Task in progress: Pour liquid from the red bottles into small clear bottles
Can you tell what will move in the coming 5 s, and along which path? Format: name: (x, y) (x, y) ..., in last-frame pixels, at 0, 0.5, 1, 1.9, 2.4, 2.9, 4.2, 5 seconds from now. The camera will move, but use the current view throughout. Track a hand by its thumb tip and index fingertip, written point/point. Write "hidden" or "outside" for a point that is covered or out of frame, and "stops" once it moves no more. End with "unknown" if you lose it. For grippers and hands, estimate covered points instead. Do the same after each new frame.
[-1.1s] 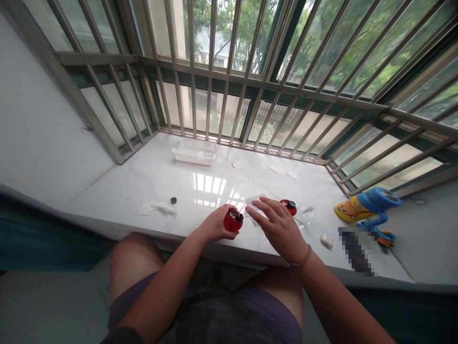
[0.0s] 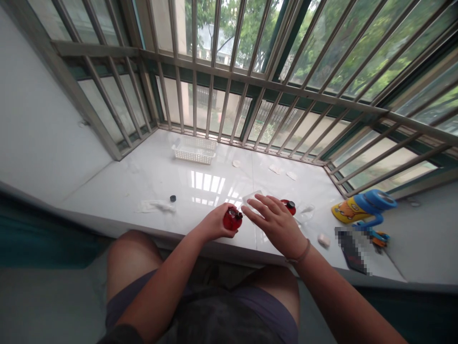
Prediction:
red bottle with white label: (233, 219) (230, 219) (230, 220) (223, 218) (226, 207) stops
small clear square bottle: (252, 205) (249, 205) (248, 205) (246, 219) (251, 223) (252, 223) stops
white bottle top: (165, 206) (165, 206) (165, 206) (165, 206) (165, 206) hidden (255, 212) (260, 209)
left hand: (235, 233)/(236, 211) (235, 233)/(235, 210) (234, 233)/(235, 210) (230, 231)/(226, 208) (230, 218)/(221, 197) (181, 203)/(183, 198) (254, 219)/(251, 209) (258, 215)/(257, 208)
right hand: (260, 215)/(241, 209) (257, 216)/(239, 210) (254, 216)/(238, 210) (244, 224)/(248, 207) (246, 227)/(256, 215) stops

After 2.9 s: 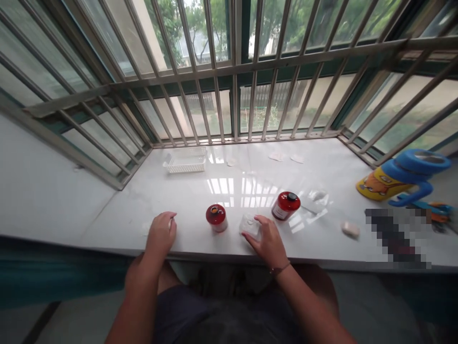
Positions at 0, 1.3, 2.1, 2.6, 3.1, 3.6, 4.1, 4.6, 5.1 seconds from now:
white bottle top: hidden (235, 222) (249, 215) (252, 218) (251, 220) stops
left hand: (174, 222)/(177, 215) (238, 230)/(234, 218) (250, 220)/(248, 213) (251, 224)/(253, 216) (249, 226)/(251, 217) (250, 227)/(247, 220) (255, 224)/(254, 220) (246, 226)/(249, 213) (258, 233)/(250, 216)

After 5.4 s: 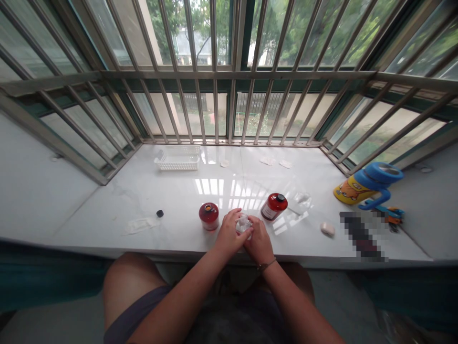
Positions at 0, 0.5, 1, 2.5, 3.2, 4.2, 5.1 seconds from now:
left hand: (250, 230)/(246, 217) (248, 229)/(245, 217) (248, 229)/(245, 217) (248, 229)/(245, 218) (247, 229)/(246, 218) (247, 247)/(242, 224) (168, 216)/(168, 218)

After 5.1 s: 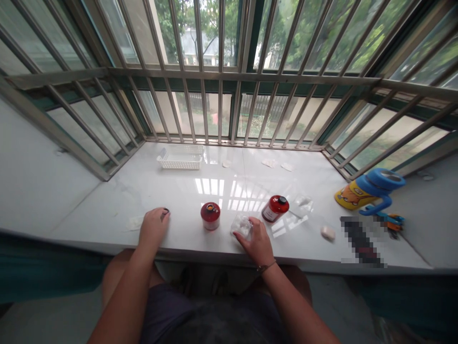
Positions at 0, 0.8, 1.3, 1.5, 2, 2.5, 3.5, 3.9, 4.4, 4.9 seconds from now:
small black screw cap: (165, 211) (205, 207) (207, 206) stops
left hand: (170, 214)/(169, 216) (209, 211)/(209, 196) (215, 210)/(212, 203) (215, 210)/(216, 204) (214, 211)/(219, 208) (213, 212)/(216, 203) (225, 208)/(216, 207) (224, 207)/(215, 207) (223, 207)/(212, 202) (222, 207)/(213, 204)

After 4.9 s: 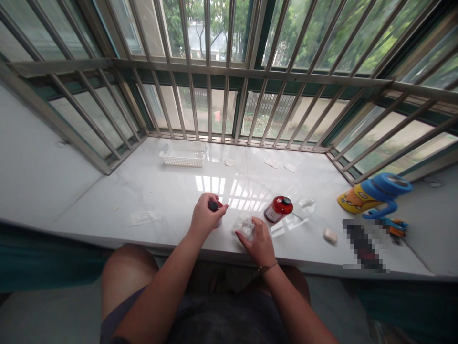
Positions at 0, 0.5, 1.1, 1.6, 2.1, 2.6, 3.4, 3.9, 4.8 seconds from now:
red bottle with white label: (216, 213) (216, 213) (216, 214) (216, 214) (215, 214) (215, 214) (216, 213) (222, 206) (222, 206)
small black screw cap: (213, 205) (213, 206) (214, 206) (213, 205) (213, 205) (214, 205) (214, 206) (220, 198) (221, 199)
left hand: (225, 206)/(216, 202) (224, 206)/(217, 205) (225, 204)/(219, 210) (224, 205)/(215, 205) (224, 203)/(216, 205) (224, 203)/(217, 206) (224, 204)/(222, 203) (228, 195)/(228, 195) (229, 196)/(228, 198)
right hand: (238, 232)/(250, 218) (238, 232)/(250, 218) (238, 232)/(250, 218) (238, 232)/(250, 218) (238, 232)/(250, 219) (238, 232)/(250, 218) (239, 230)/(250, 216) (243, 227)/(251, 211) (273, 211)/(296, 202)

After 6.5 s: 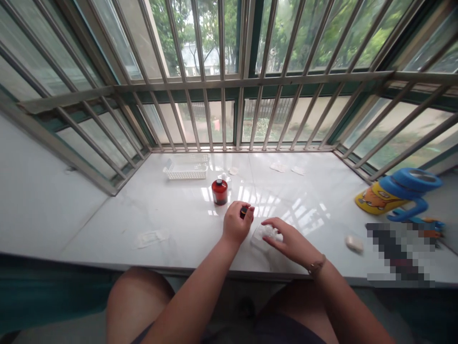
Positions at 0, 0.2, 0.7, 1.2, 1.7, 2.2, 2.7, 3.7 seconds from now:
red bottle with white label: (245, 217) (268, 209) (273, 208) (273, 193) stops
red bottle with white label: (220, 192) (220, 192) (220, 192) (202, 195) (186, 203) (193, 205) stops
small clear square bottle: (266, 236) (290, 220) (311, 207) stops
small clear square bottle: (221, 176) (221, 176) (221, 176) (221, 176) (221, 176) (221, 176) (219, 188) hidden
small black screw cap: (244, 211) (268, 203) (278, 199) (277, 184) stops
white bottle top: (269, 231) (294, 216) (316, 201) stops
left hand: (252, 208)/(250, 209) (278, 204)/(272, 200) (238, 188)/(218, 175) (210, 192)/(204, 183) (195, 192)/(191, 191) (198, 191)/(198, 194) (198, 195)/(189, 190) (220, 253)/(219, 232)
right hand: (264, 239)/(261, 225) (289, 220)/(289, 214) (306, 213)/(322, 201) (268, 194)/(280, 180) (309, 202)/(327, 190) (237, 186)/(238, 176) (217, 188)/(217, 184) (302, 242)/(303, 234)

